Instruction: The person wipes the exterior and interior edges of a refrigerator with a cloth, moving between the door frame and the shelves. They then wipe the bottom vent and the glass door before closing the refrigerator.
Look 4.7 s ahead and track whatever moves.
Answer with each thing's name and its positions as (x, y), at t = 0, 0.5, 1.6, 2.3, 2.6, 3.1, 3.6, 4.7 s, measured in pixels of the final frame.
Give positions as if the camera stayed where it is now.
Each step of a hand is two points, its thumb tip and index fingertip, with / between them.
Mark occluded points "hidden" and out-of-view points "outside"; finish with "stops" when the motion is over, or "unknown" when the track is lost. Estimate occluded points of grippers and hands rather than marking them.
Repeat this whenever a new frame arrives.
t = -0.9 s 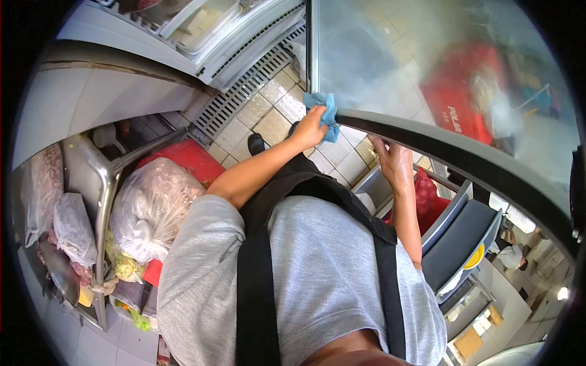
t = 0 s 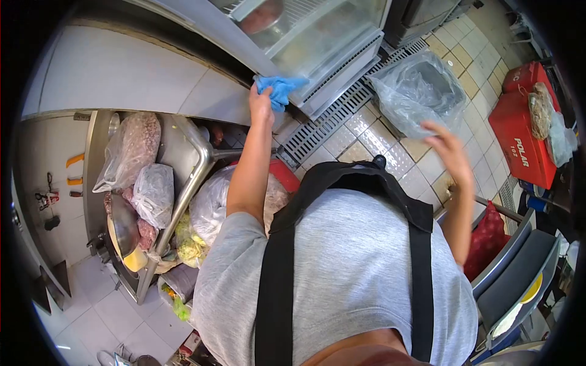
blue cleaning cloth: (279, 91) (292, 129) hidden hidden (234, 10) outside hidden outside
glass refrigerator door: (307, 41) outside stops
left hand: (275, 89)/(269, 80) (289, 126)/(288, 119) unknown

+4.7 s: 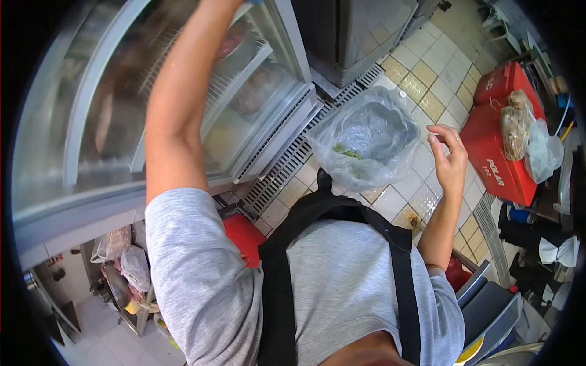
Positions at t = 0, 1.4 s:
left hand: outside (333, 44)/(332, 44)
right hand: (430, 136)/(430, 127) (415, 178)/(416, 176)

